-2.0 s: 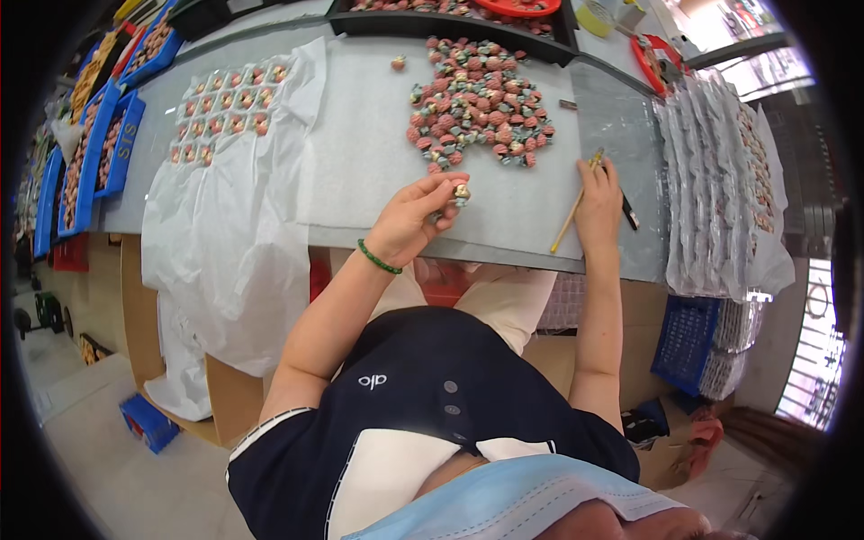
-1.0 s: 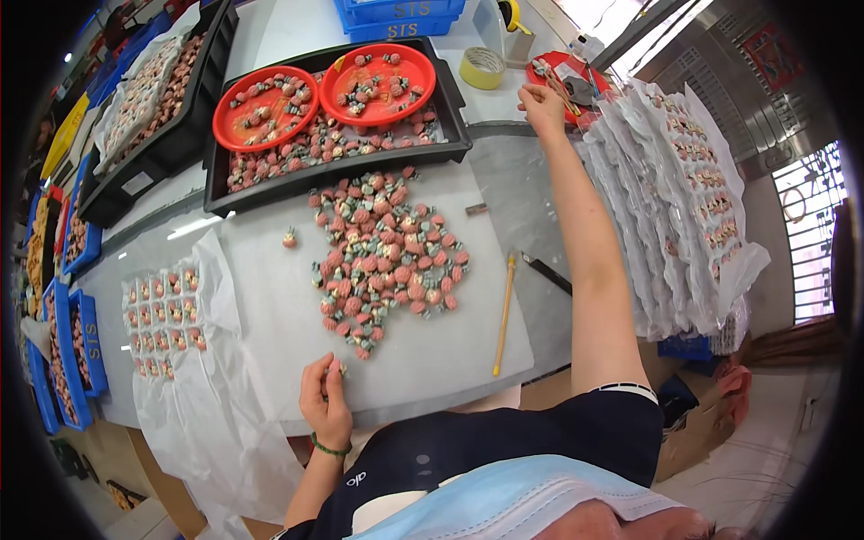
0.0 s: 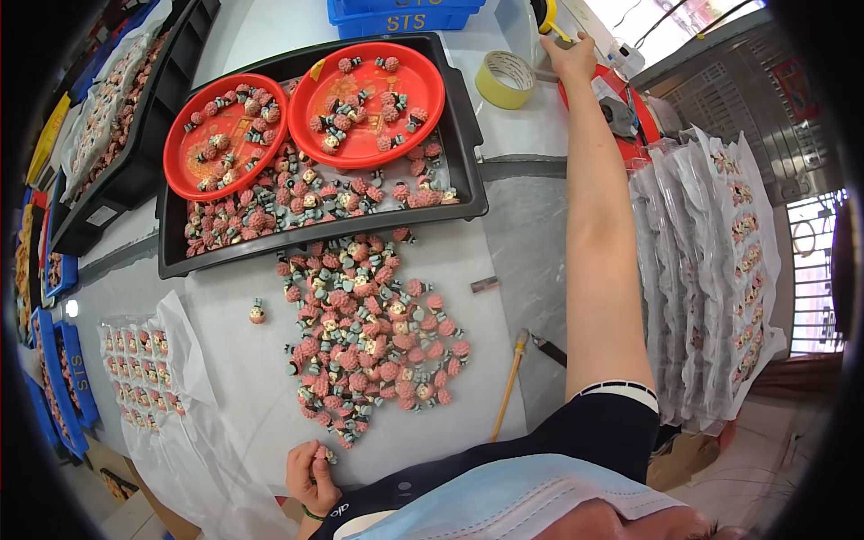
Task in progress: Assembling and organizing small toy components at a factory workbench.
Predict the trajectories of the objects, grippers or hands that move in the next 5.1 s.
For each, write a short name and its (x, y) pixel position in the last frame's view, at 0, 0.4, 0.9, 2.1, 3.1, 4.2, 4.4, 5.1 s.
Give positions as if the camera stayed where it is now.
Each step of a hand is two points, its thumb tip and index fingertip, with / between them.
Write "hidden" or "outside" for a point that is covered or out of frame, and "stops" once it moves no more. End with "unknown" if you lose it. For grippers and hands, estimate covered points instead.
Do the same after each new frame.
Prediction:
pink and green figurine: (331, 456) (329, 464) (333, 468) (339, 473) outside outside (250, 506) (187, 435)
pink and green figurine: hidden hidden hidden hidden outside hidden hidden (203, 471)
small piece of yellow tape: hidden hidden hidden (567, 63) outside outside outside hidden
left hand: (319, 456)/(314, 444) (318, 463)/(315, 450) (320, 467)/(317, 454) (326, 471)/(323, 458) outside/(305, 527) outside (231, 518)/(241, 504) (164, 452)/(178, 452)
right hand: (542, 40)/(583, 36) (542, 50)/(582, 42) (559, 44)/(567, 48) (568, 65)/(565, 63) outside/(316, 530) outside/(341, 538) outside (444, 533)/(447, 522)

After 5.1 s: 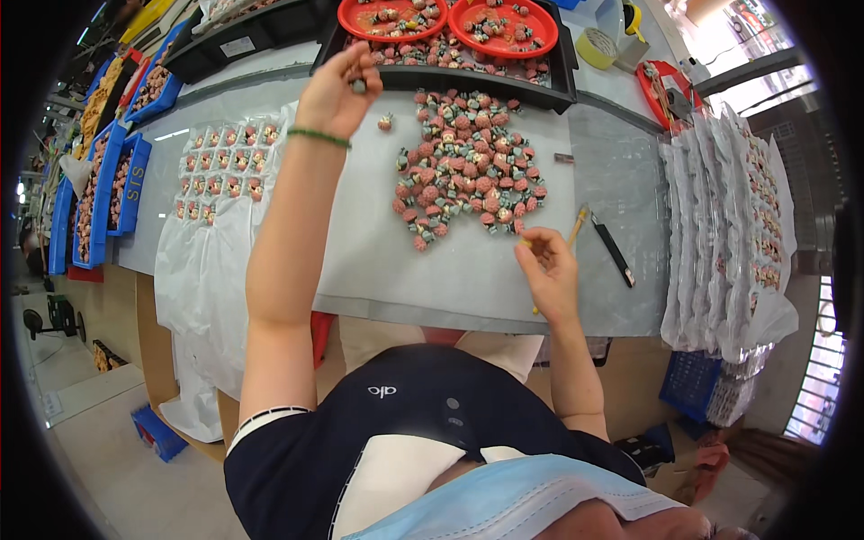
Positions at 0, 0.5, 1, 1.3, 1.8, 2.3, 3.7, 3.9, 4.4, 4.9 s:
pink and green figurine: (358, 85) (404, 327) (401, 329) (399, 331) (395, 333) (398, 308) (360, 343) (334, 345) (280, 304) (240, 269)
pink and green figurine: hidden (495, 240) (428, 294) (425, 308) (422, 313) (419, 329) (371, 338) (349, 341) (288, 302) (243, 268)
small piece of yellow tape: hidden hidden (434, 292) (428, 320) (430, 321) (422, 322) hidden hidden hidden hidden
left hand: (353, 46)/(367, 49) (413, 289)/(427, 311) (404, 303)/(420, 291) (406, 306)/(426, 300) (401, 316)/(420, 300) (399, 314)/(409, 292) (371, 357)/(370, 327) (338, 361)/(336, 333) (219, 243)/(212, 234) (250, 240)/(218, 222)
right hand: (526, 244)/(530, 232) (494, 249)/(499, 233) (431, 297)/(436, 282) (435, 318)/(434, 307) (425, 331)/(435, 315) (424, 330)/(424, 305) (373, 342)/(380, 325) (356, 344)/(359, 329) (411, 317)/(412, 308) (491, 263)/(505, 248)

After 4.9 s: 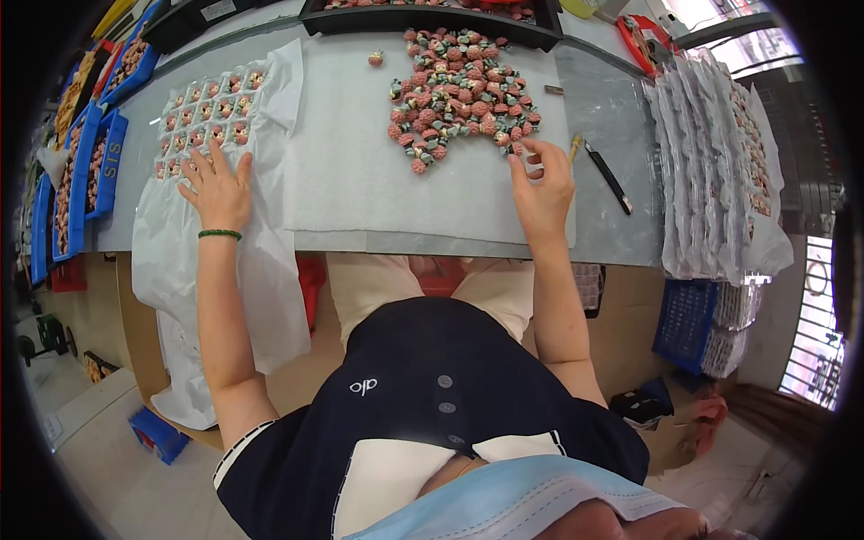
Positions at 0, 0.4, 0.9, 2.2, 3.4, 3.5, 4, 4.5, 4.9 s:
pink and green figurine: (233, 184) (207, 169) stops
pink and green figurine: (237, 183) (207, 169) stops
pink and green figurine: (514, 148) (493, 162) (432, 193) (421, 191) hidden hidden hidden hidden hidden
left hand: (246, 156)/(212, 139) (411, 191)/(415, 169) (413, 184)/(428, 177) (404, 180)/(421, 175) (395, 179)/(410, 166) (405, 183)/(419, 172) stops
right hand: (514, 158)/(528, 141) (489, 168)/(494, 152) (445, 203)/(441, 191) (429, 202)/(433, 188) (438, 177)/(435, 158) (438, 180)/(428, 167) (448, 189)/(435, 178) (441, 198)/(431, 192) (435, 203)/(431, 193)

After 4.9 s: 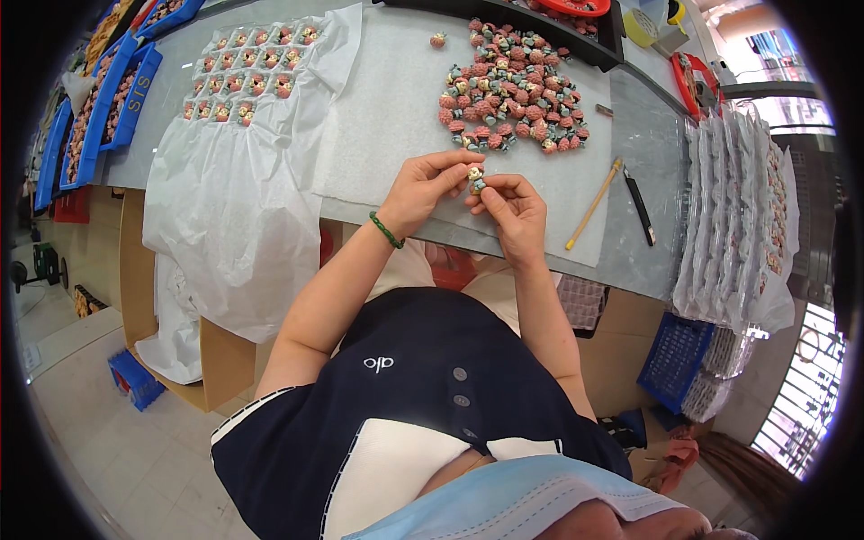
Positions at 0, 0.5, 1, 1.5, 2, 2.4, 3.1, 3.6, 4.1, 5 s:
pink and green figurine: hidden hidden hidden hidden hidden (449, 171) (421, 202) (139, 157) (254, 125) hidden
pink and green figurine: (477, 177) (477, 177) (475, 180) (477, 181) (474, 183) (485, 187) (438, 201) (141, 155) (255, 126) hidden
left hand: (464, 170)/(479, 159) (466, 173)/(479, 161) (467, 173)/(479, 166) (467, 171)/(478, 165) (464, 180)/(471, 167) (446, 161)/(463, 132) (431, 213)/(433, 171) (145, 153)/(135, 142) (259, 134)/(248, 110) (359, 94)/(336, 50)
right hand: (488, 190)/(484, 180) (483, 191)/(487, 181) (479, 196)/(483, 184) (482, 195)/(485, 183) (480, 196)/(484, 182) (496, 197)/(503, 182) (451, 196)/(448, 191) (454, 219)/(450, 217) (467, 207)/(465, 204) (477, 158)/(479, 138)

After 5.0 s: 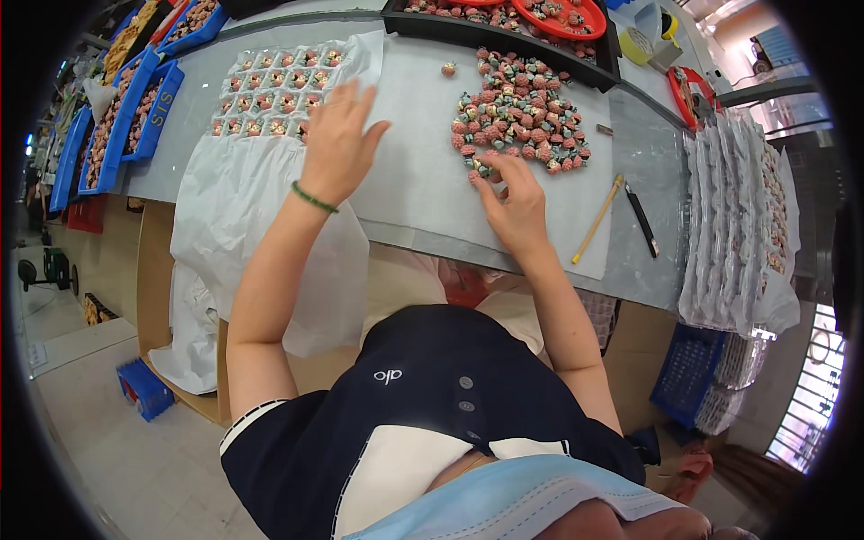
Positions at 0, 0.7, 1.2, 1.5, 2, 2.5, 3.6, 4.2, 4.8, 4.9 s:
wooden-handled brush: (598, 220) (598, 220) (598, 220) (598, 220) (598, 220) (598, 220) (586, 201) (594, 222) stops
pink and green figurine: (485, 167) (502, 142) (501, 205) (496, 208) (470, 199) (470, 195) (495, 214) (477, 201) hidden hidden
small piece of yellow tape: hidden hidden hidden (507, 211) (499, 190) (565, 182) hidden hidden hidden hidden
left hand: (382, 121)/(361, 82) (498, 145)/(504, 129) (494, 199)/(502, 188) (487, 197)/(495, 187) (460, 190)/(469, 180) (459, 184)/(469, 179) (486, 204)/(497, 198) (465, 185)/(480, 180) (465, 189)/(478, 184) (477, 187)/(489, 183)
right hand: (484, 178)/(485, 160) (513, 217)/(514, 207) (512, 213)/(509, 204) (494, 221)/(511, 206) (496, 197)/(502, 185) (555, 190)/(563, 178) (541, 196)/(531, 201) (604, 201)/(598, 187) (502, 187)/(505, 179) (502, 199)/(498, 194)

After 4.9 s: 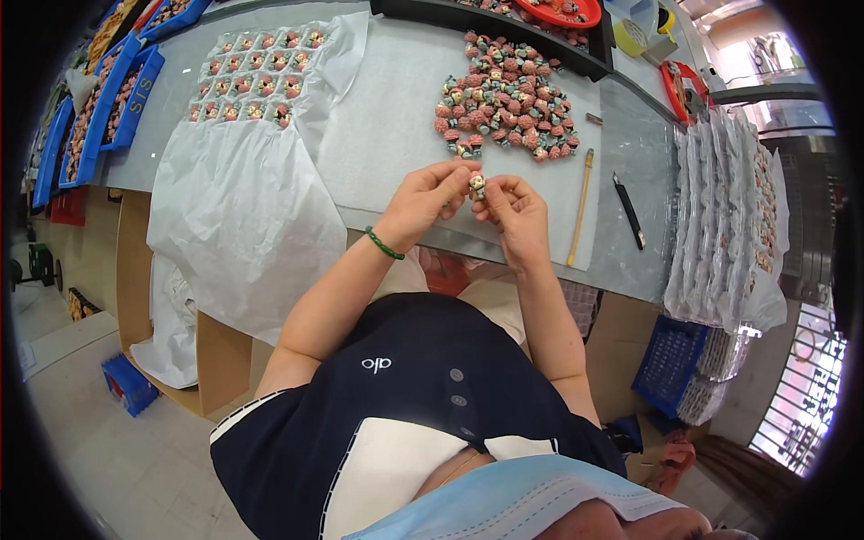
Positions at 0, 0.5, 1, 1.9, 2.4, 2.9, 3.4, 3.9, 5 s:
pink and green figurine: hidden hidden (459, 200) (185, 150) (190, 137) (194, 125) (199, 114) stops
pink and green figurine: (477, 186) (485, 200) (488, 202) (189, 146) (192, 134) (196, 123) (199, 114) stops
pink and green figurine: hidden hidden hidden hidden hidden (468, 151) (471, 162) (498, 189) (479, 200)
left hand: (464, 172)/(477, 169) (476, 187)/(487, 185) (465, 183)/(477, 167) (204, 134)/(193, 121) (188, 133)/(177, 130) (218, 94)/(189, 104) (423, 132)/(423, 110) (490, 181)/(498, 172) (470, 187)/(481, 175)
right hand: (491, 186)/(486, 181) (494, 210)/(501, 198) (497, 210)/(509, 193) (448, 213)/(442, 212) (459, 194)/(456, 192) (470, 157)/(476, 139) (480, 166)/(486, 156) (513, 200)/(505, 193) (477, 217)/(502, 198)

